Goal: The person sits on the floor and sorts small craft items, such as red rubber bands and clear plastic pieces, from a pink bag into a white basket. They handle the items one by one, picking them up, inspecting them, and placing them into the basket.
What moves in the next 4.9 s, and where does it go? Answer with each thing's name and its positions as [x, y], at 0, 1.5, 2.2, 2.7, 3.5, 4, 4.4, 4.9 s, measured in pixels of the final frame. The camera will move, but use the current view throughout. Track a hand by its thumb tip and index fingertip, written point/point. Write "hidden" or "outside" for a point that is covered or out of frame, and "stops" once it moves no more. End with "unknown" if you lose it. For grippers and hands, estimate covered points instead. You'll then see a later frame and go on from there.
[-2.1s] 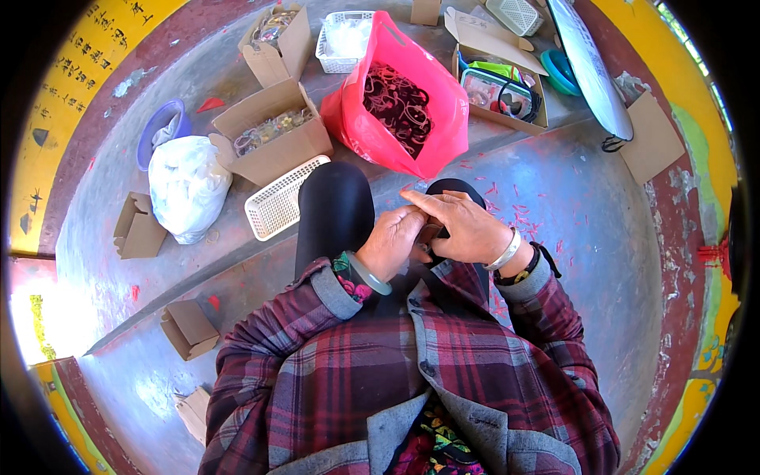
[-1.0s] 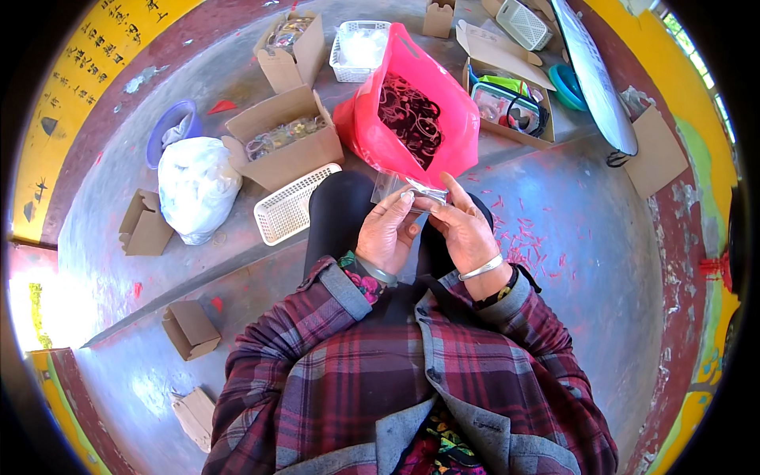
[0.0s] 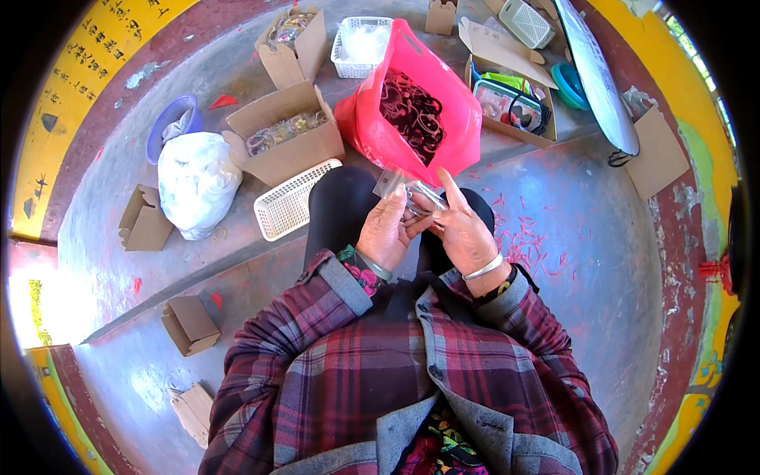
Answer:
small clear plastic bag with hair tie: [411, 195] [441, 202] [435, 214] [436, 219] [429, 234] [429, 233] [429, 235] [434, 228]
left hand: [396, 192]/[416, 192] [429, 203]/[428, 192] [419, 200]/[427, 200] [419, 203]/[431, 203] [432, 218]/[440, 216] [431, 225]/[438, 214] [429, 229]/[439, 218] [430, 220]/[437, 215]
right hand: [439, 213]/[438, 173] [450, 204]/[443, 199] [449, 204]/[447, 203] [450, 205]/[447, 204] [441, 219]/[438, 209] [441, 222]/[439, 216] [441, 221]/[441, 219] [448, 214]/[451, 211]

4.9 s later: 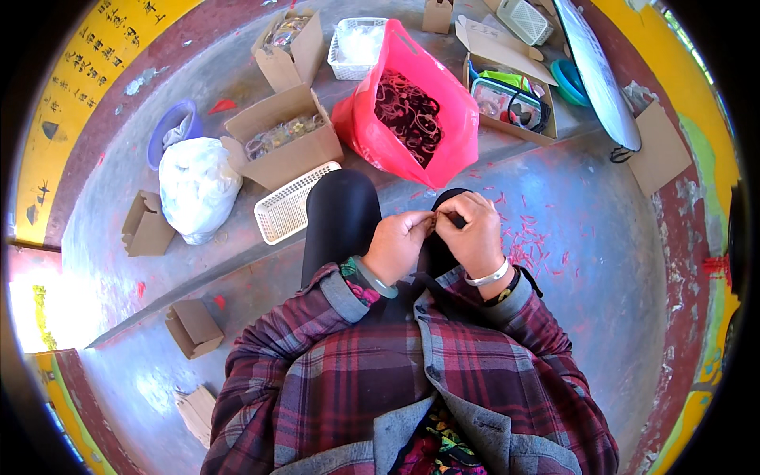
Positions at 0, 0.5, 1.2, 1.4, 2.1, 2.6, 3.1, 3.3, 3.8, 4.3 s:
small clear plastic bag with hair tie: [431, 230] [432, 230] [427, 230] [420, 230] [425, 231] [427, 234] [435, 235] [431, 237] [440, 240] [443, 250]
thin red peel-off strip: hidden hidden [491, 202] [523, 224] hidden hidden hidden hidden hidden hidden
left hand: [427, 222]/[434, 216] [432, 222]/[439, 217] [417, 214]/[428, 213] [409, 210]/[421, 210] [413, 213]/[425, 214] [415, 215]/[428, 217] [419, 217]/[432, 217] [420, 217]/[433, 216] [430, 223]/[438, 223] [429, 224]/[443, 229]
right hand: [444, 215]/[447, 213] [444, 218]/[448, 213] [508, 201]/[505, 201] [531, 222]/[528, 219] [545, 252]/[547, 240] [545, 243]/[546, 235] [484, 223]/[473, 217] [453, 225]/[448, 217] [450, 225]/[447, 221] [452, 235]/[446, 229]

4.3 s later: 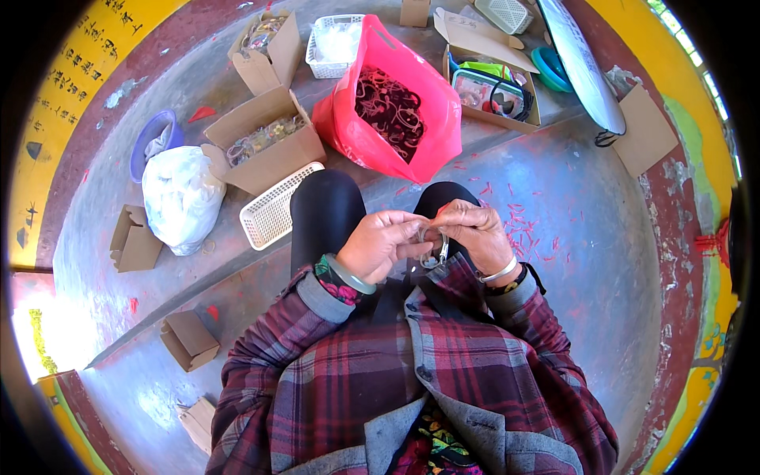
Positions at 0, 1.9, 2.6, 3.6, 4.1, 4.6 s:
small clear plastic bag with hair tie: [432, 246] [421, 229] [421, 235] [225, 130] hidden hidden
left hand: [416, 221]/[431, 224] [412, 215]/[419, 216] [416, 224]/[416, 217] [219, 129]/[222, 124] [237, 130]/[238, 124] [266, 214]/[265, 217]
right hand: [440, 230]/[434, 224] [511, 226]/[513, 220] [432, 223]/[435, 223] [432, 210]/[427, 209] [425, 211]/[421, 209] [459, 199]/[454, 195]

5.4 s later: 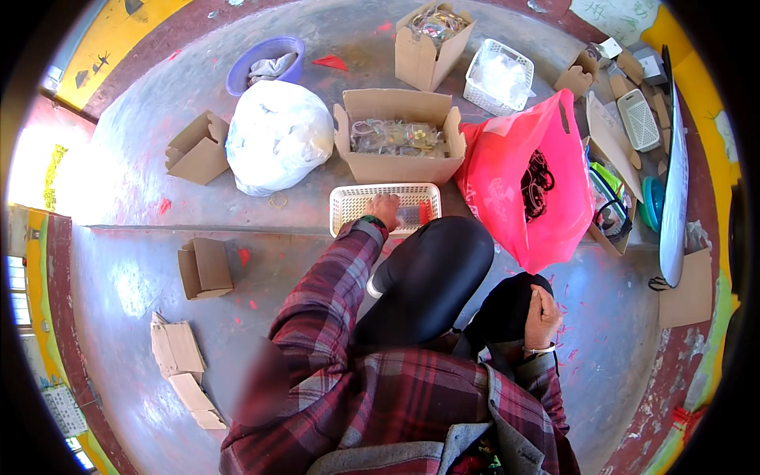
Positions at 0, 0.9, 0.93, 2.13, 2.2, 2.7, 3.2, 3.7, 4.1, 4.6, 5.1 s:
small clear plastic bag with red strip: [411, 215] [409, 211] [408, 211] [524, 304] [525, 306] [522, 309] [519, 310] [532, 303] [525, 310] [521, 312] [512, 307]
left hand: [399, 221]/[395, 206] [394, 203]/[391, 206] [393, 203]/[390, 206] [514, 310]/[513, 308] [516, 313]/[515, 310] [517, 314]/[517, 314] [513, 312]/[512, 313] [523, 321]/[526, 312] [515, 304]/[516, 304] [513, 299]/[512, 301] [512, 301]/[511, 297]
right hand: [538, 292]/[537, 286] [537, 292]/[537, 285] [537, 291]/[536, 285] [536, 315]/[530, 313] [534, 317]/[528, 314] [528, 321]/[524, 320] [524, 322]/[524, 324] [533, 323]/[543, 330] [524, 331]/[531, 326] [522, 333]/[527, 326] [515, 335]/[525, 326]

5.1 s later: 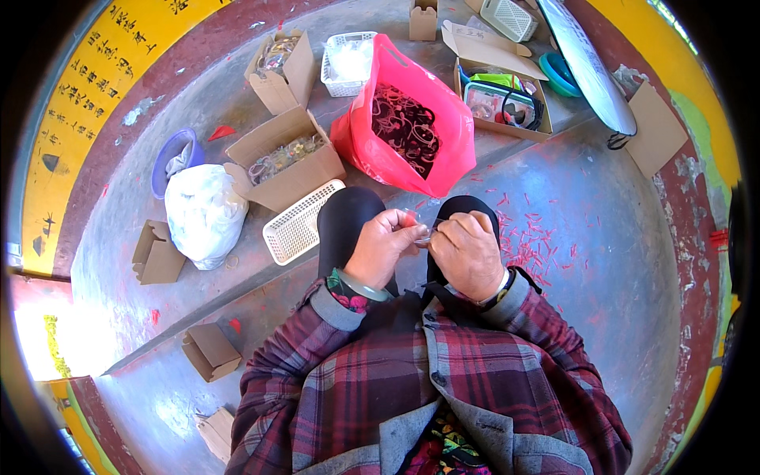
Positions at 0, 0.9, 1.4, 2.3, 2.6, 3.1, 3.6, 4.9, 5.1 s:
small clear plastic bag with red strip: [420, 230] [419, 248] [424, 245] [424, 239] [429, 244] [435, 248] [435, 256] [420, 214] [421, 214]
left hand: [417, 226]/[415, 223] [418, 241]/[407, 233] [420, 241]/[408, 229] [420, 237]/[420, 224] [425, 240]/[424, 227] [441, 271]/[448, 242] [446, 280]/[450, 265] [430, 230]/[429, 219] [430, 231]/[429, 221]
right hand: [437, 253]/[437, 239] [436, 249]/[434, 248] [435, 244]/[434, 247] [437, 259]/[432, 244] [432, 265]/[429, 253] [439, 261]/[438, 255] [441, 263]/[442, 262] [402, 138]/[395, 134] [402, 148]/[391, 148]

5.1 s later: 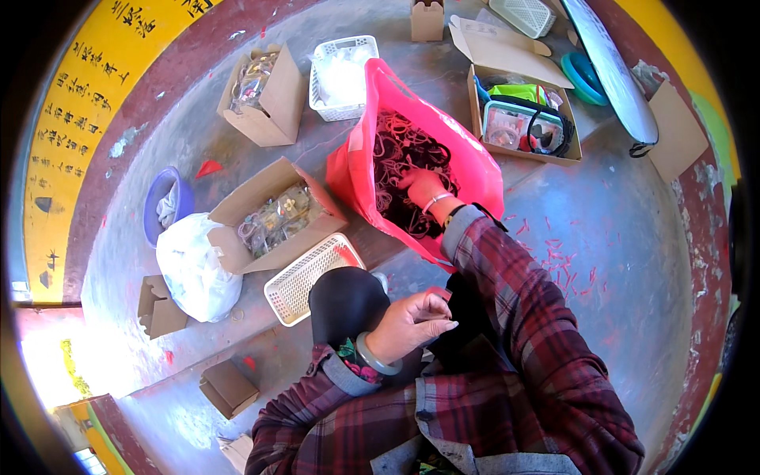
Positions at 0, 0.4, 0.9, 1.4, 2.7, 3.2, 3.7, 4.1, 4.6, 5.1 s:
small clear plastic bag with red strip: [437, 305] [441, 308] [442, 306] [444, 306] [442, 306] [441, 303] [414, 289] [419, 310] [436, 342] [448, 343]
pink hair tie with flower charm: hidden hidden hidden [429, 174] [412, 184] [433, 187] [452, 286] [451, 318] [489, 331] [513, 350]
left hand: [447, 327]/[446, 314] [450, 329]/[449, 318] [453, 328]/[452, 317] [453, 326]/[452, 317] [451, 328]/[451, 316] [453, 321]/[453, 312] [439, 305]/[437, 296] [444, 327]/[440, 323] [448, 349]/[455, 337] [444, 348]/[456, 346]
right hand: [412, 187]/[398, 187] [416, 186]/[412, 180] [405, 187]/[413, 185] [443, 166]/[438, 166] [412, 176]/[411, 181] [450, 170]/[433, 176] [470, 272]/[464, 261] [463, 324]/[459, 311] [500, 339]/[499, 337] [522, 338]/[513, 338]

